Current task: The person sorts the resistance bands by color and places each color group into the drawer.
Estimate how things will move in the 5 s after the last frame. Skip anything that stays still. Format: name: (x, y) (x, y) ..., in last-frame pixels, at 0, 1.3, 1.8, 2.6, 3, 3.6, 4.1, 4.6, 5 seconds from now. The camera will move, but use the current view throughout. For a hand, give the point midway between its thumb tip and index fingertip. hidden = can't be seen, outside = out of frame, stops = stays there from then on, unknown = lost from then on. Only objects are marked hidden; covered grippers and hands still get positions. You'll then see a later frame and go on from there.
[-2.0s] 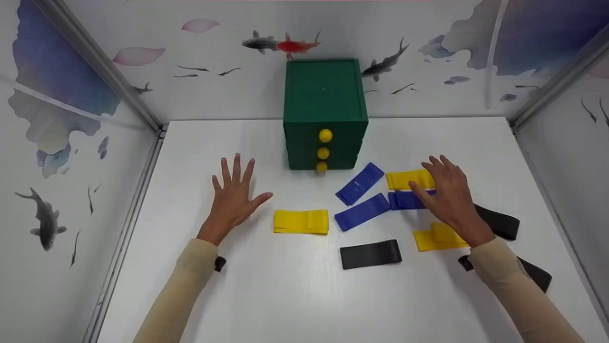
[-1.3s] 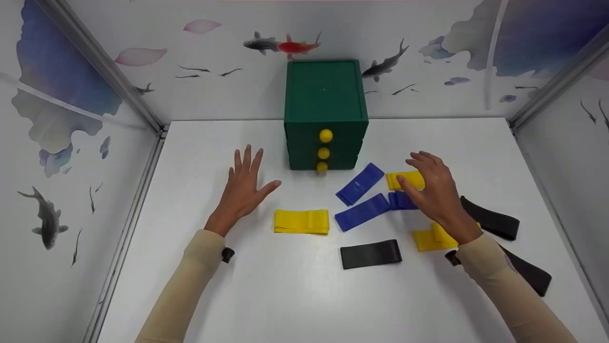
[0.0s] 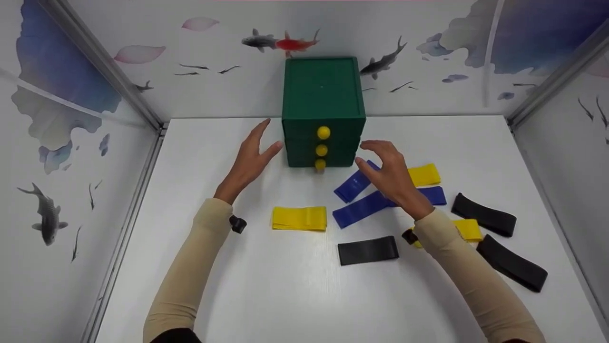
green drawer with yellow knob: (324, 130) (324, 130) (324, 130) (326, 129) (326, 132) (327, 140) (328, 144) (328, 146) (329, 149)
left hand: (280, 133) (293, 103) (297, 101) stops
right hand: (362, 154) (337, 144) (332, 143) (330, 136) (329, 140) (331, 155) (331, 164) (332, 168) (333, 173)

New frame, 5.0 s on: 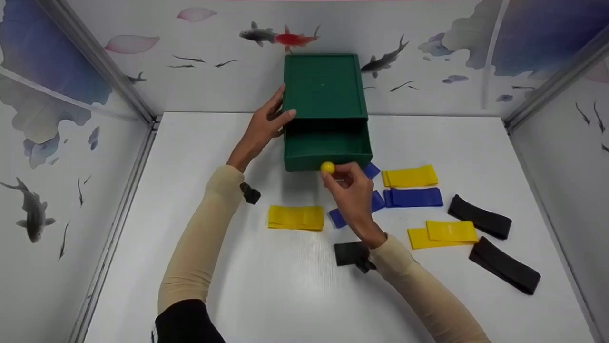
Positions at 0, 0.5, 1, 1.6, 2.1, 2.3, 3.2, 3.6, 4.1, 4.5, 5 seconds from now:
right hand: (332, 173) (331, 177) (331, 179) (331, 179) (327, 190) (320, 202) (322, 210) (319, 213) (321, 217) stops

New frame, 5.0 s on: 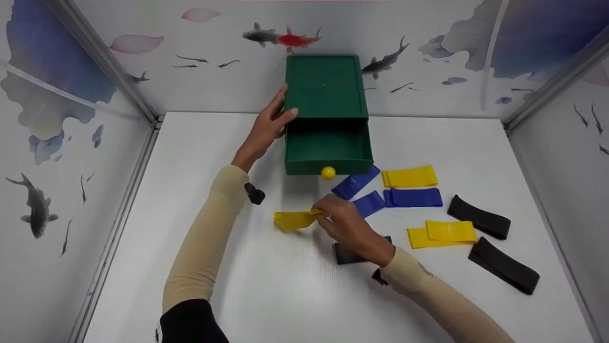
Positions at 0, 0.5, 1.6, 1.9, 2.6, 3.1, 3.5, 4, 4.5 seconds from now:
yellow resistance band: (298, 219) (303, 214) (297, 149) (298, 149) (311, 143) (315, 147) stops
right hand: (316, 216) (321, 209) (324, 132) (325, 131) (332, 135) (341, 141) (340, 139) (359, 132) (395, 144)

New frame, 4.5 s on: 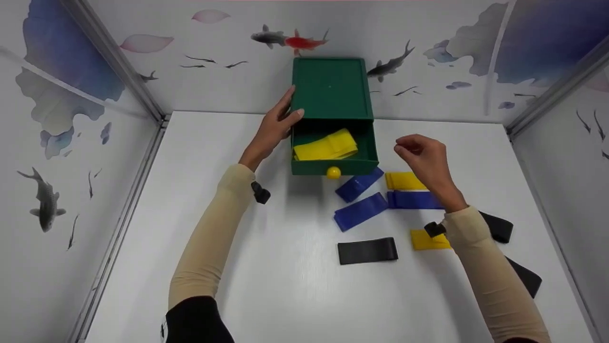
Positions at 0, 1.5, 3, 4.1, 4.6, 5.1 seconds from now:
yellow resistance band: (406, 181) (406, 181) (418, 174) (427, 158) (426, 149) (419, 141)
right hand: (400, 146) (436, 175) (436, 172) (441, 159) (442, 150) (438, 139)

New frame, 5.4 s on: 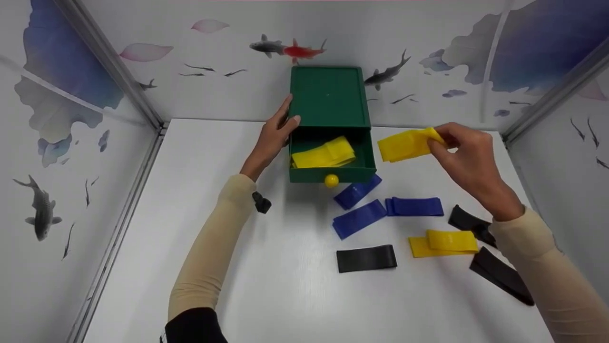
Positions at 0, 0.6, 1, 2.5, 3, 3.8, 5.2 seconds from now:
yellow resistance band: (410, 144) (389, 127) (370, 126) (301, 144) (315, 143) (319, 150) (323, 146)
right hand: (432, 139) (413, 119) (394, 118) (324, 134) (336, 134) (339, 145) (398, 154)

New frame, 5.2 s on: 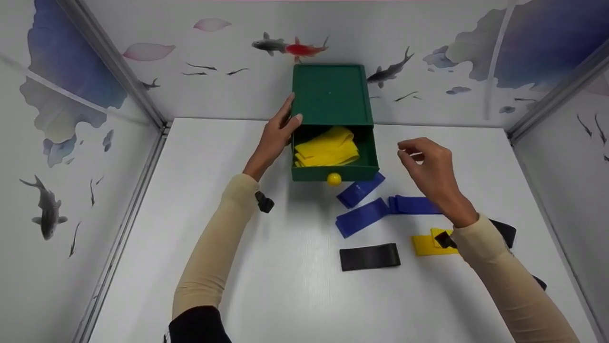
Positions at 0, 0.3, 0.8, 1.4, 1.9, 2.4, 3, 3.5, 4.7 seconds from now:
yellow resistance band: (441, 234) (441, 234) (441, 234) (441, 234) (463, 237) (458, 237) (448, 240) (442, 243) (442, 244)
right hand: (402, 151) (416, 170) (427, 205) (434, 230) (436, 239) (434, 240) (420, 247) (434, 238) (465, 235)

